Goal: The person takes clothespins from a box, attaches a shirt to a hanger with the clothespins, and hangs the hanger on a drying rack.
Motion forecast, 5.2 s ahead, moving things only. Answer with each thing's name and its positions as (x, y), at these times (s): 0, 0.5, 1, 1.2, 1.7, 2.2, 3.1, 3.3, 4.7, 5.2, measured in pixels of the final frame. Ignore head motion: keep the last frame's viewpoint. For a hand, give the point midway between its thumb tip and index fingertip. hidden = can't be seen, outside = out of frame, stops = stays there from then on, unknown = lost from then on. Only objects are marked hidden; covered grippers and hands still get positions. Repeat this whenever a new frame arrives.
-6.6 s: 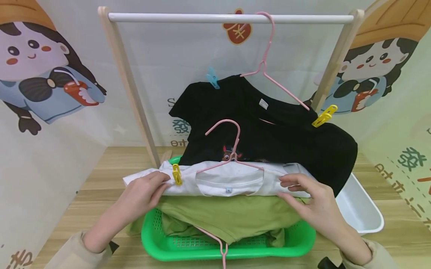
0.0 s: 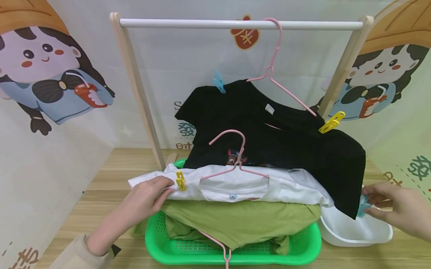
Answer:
white T-shirt: (236, 191) (236, 192) (236, 192) (235, 192) (235, 192) (236, 191) (236, 192) (236, 193) (239, 167) (245, 156)
pink hanger of the white T-shirt: (238, 162) (238, 163) (239, 163) (238, 163) (238, 163) (238, 163) (239, 163) (238, 163) (240, 99) (251, 63)
yellow clothespin: (181, 181) (181, 181) (181, 182) (181, 182) (181, 182) (181, 182) (181, 183) (180, 182) (175, 123) (181, 87)
blue clothespin: (364, 205) (332, 204) (305, 180) (301, 177) (301, 178) (297, 180) (295, 182) (295, 181) (316, 135) (326, 111)
left hand: (173, 183) (173, 183) (173, 184) (173, 184) (174, 184) (173, 184) (173, 185) (173, 185) (167, 135) (172, 102)
right hand: (347, 198) (321, 198) (296, 177) (293, 174) (295, 174) (291, 175) (285, 177) (288, 183) (310, 146) (319, 125)

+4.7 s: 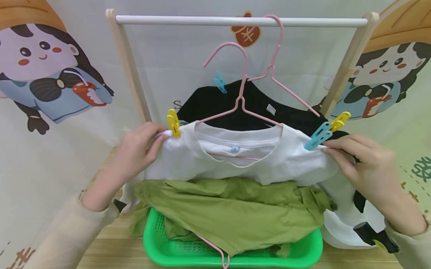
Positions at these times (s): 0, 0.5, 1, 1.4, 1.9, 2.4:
white T-shirt: (239, 168) (245, 157) (250, 155) (249, 154) stops
pink hanger of the white T-shirt: (240, 99) (252, 61) (257, 50) (257, 50) (248, 65) (248, 65)
yellow clothespin: (174, 123) (180, 86) (190, 75) (191, 74) (190, 88) (192, 87)
blue clothespin: (319, 136) (329, 112) (333, 103) (331, 101) (318, 112) (317, 112)
left hand: (166, 135) (171, 102) (178, 90) (178, 89) (179, 100) (180, 100)
right hand: (312, 148) (322, 125) (330, 118) (327, 118) (318, 124) (325, 128)

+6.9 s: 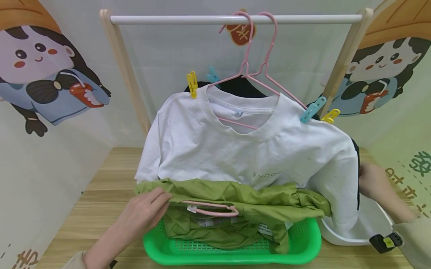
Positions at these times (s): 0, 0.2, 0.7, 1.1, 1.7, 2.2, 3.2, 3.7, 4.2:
blue clothespin: hidden hidden (368, 191) (364, 194) (303, 190) (253, 187) (184, 178) (182, 180) (181, 182)
green T-shirt: (239, 211) (238, 210) (236, 208) (236, 206) (235, 206) (234, 206) (228, 213) stops
pink hanger of the green T-shirt: (232, 211) (233, 194) (233, 175) (233, 163) (232, 164) (232, 164) (234, 161) (233, 164) (230, 163)
right hand: (339, 174) (341, 175) (352, 179) (349, 182) (293, 186) (249, 182) (181, 173) (177, 175) (177, 178)

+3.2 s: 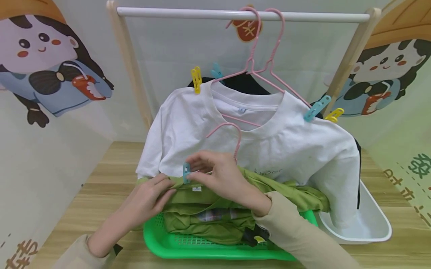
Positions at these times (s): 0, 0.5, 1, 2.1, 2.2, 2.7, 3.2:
right hand: (184, 168) (180, 170) (179, 173) (215, 170) (222, 171) (269, 185) (307, 200)

